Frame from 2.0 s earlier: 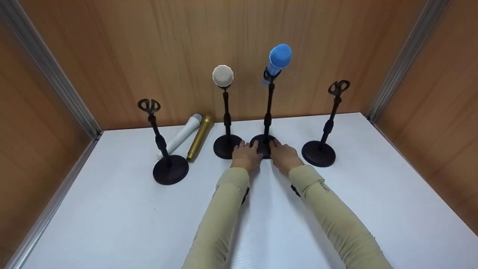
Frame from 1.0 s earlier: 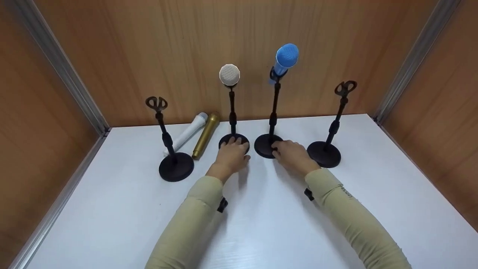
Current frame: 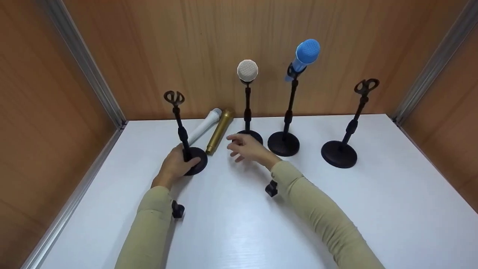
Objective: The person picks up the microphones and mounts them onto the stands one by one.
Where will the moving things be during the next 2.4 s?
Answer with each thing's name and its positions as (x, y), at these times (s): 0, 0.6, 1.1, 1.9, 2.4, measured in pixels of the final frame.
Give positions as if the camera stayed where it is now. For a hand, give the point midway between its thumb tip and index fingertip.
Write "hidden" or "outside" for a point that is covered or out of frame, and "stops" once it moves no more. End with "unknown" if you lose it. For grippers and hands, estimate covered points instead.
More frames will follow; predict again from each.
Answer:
right hand: (224, 144) (213, 132) (216, 137) stops

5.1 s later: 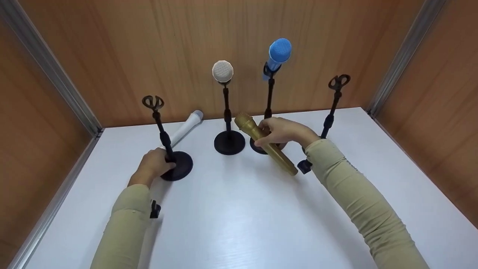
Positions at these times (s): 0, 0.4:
right hand: (253, 140) (259, 131)

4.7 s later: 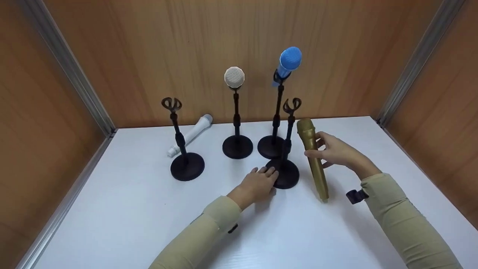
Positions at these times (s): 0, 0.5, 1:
gold microphone: (314, 158) (298, 161) (286, 156)
black microphone stand: (287, 146) (256, 151) (254, 151)
left hand: (274, 181) (246, 186) (254, 164)
right hand: (304, 147) (287, 152) (277, 146)

